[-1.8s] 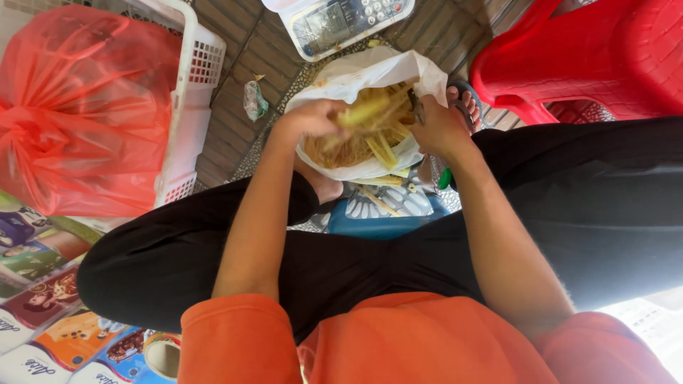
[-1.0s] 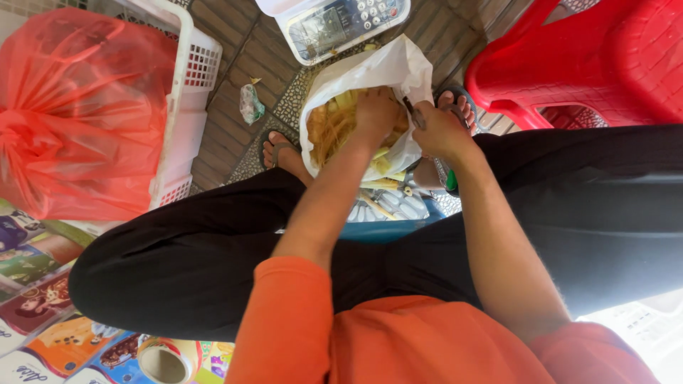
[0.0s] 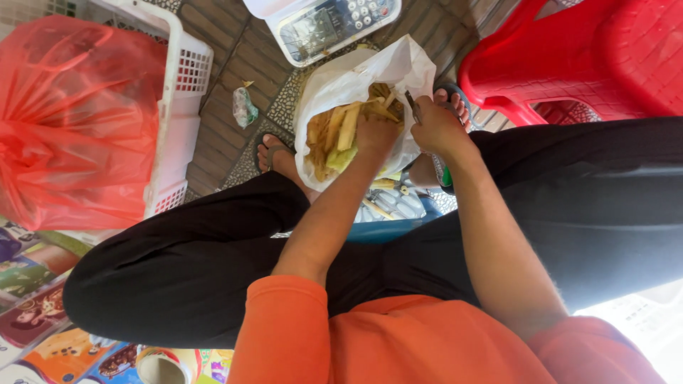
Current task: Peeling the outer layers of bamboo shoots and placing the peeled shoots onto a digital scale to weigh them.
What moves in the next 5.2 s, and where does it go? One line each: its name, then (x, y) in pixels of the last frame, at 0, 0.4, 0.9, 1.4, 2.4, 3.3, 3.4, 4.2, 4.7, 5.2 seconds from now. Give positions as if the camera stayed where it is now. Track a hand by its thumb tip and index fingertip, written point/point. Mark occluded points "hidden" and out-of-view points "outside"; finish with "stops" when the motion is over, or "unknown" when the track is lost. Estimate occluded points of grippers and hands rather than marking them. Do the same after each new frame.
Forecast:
green and clear utility knife: (431, 141) (438, 141) hidden hidden (427, 123) (409, 127) (408, 127) (418, 155) (426, 134) (401, 135)
pale yellow shoot: hidden hidden hidden hidden (360, 82) (348, 73) (348, 72) (357, 91) (367, 111) (354, 79)
left hand: (388, 136)/(390, 133) (358, 115)/(355, 102) (357, 85)/(342, 69) (372, 107)/(359, 84) (361, 93)/(361, 74) (362, 78)/(359, 58) (363, 78)/(359, 60) (367, 103)/(366, 79) (368, 103)/(374, 110) (347, 68)/(365, 60)
right hand: (418, 129)/(416, 106) (424, 122)/(424, 103) (394, 91)/(405, 78) (384, 80)/(390, 71) (415, 105)/(409, 79) (386, 97)/(380, 54) (385, 96)/(379, 54) (381, 114)/(375, 107) (402, 92)/(394, 74) (390, 89)/(376, 64)

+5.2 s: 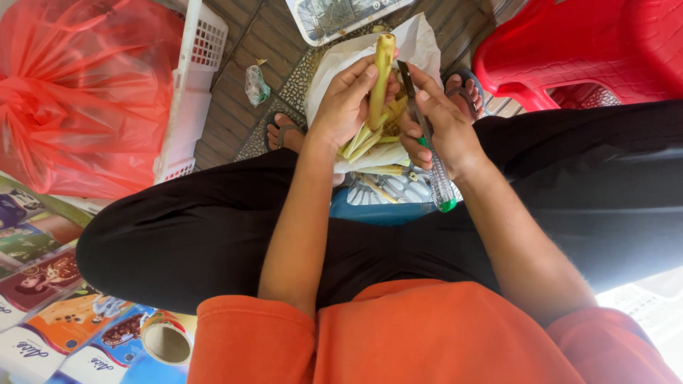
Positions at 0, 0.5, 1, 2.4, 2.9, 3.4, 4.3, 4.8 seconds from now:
green and clear utility knife: (429, 144) (414, 159) (430, 137) (392, 141) (392, 141) (392, 141) (392, 141) hidden
pale yellow shoot: (380, 80) (374, 67) (366, 71) (397, 81) (409, 78) (391, 79) (434, 67) (508, 48)
yellow-green outer husk: hidden hidden hidden hidden (428, 71) (442, 80) (363, 96) (363, 96)
left hand: (375, 68)/(393, 62) (365, 60)/(377, 41) (363, 61)/(369, 43) (387, 79)/(390, 59) (396, 75)/(393, 69) (389, 84)/(388, 80) (420, 97)/(410, 115) (419, 125)/(403, 123)
right hand: (420, 94)/(405, 67) (395, 109)/(387, 83) (417, 83)/(401, 58) (407, 82)/(409, 79) (408, 83)/(414, 60) (426, 78)/(437, 56) (465, 49)/(465, 50) (527, 31)/(519, 33)

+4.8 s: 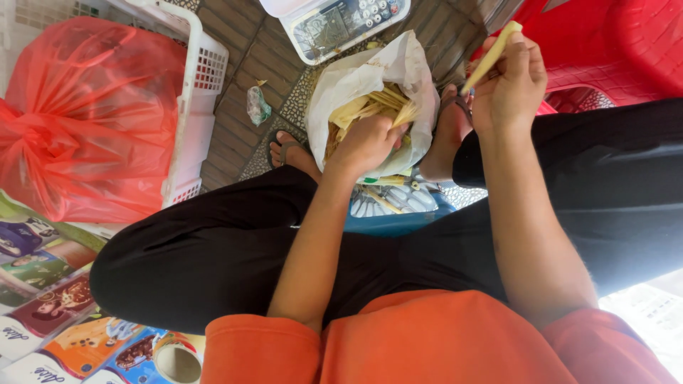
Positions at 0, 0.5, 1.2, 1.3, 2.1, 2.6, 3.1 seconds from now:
pale yellow shoot: (490, 58) (379, 96) outside outside outside stops
left hand: (410, 135)/(395, 133) (370, 87)/(377, 88) outside outside outside (382, 99)/(401, 82) (316, 272)/(326, 223)
right hand: (507, 40)/(499, 43) (384, 98)/(381, 109) (359, 116)/(359, 123) (357, 124)/(352, 118) (363, 83)/(378, 81) (374, 131)/(375, 99) (412, 151)/(409, 115)

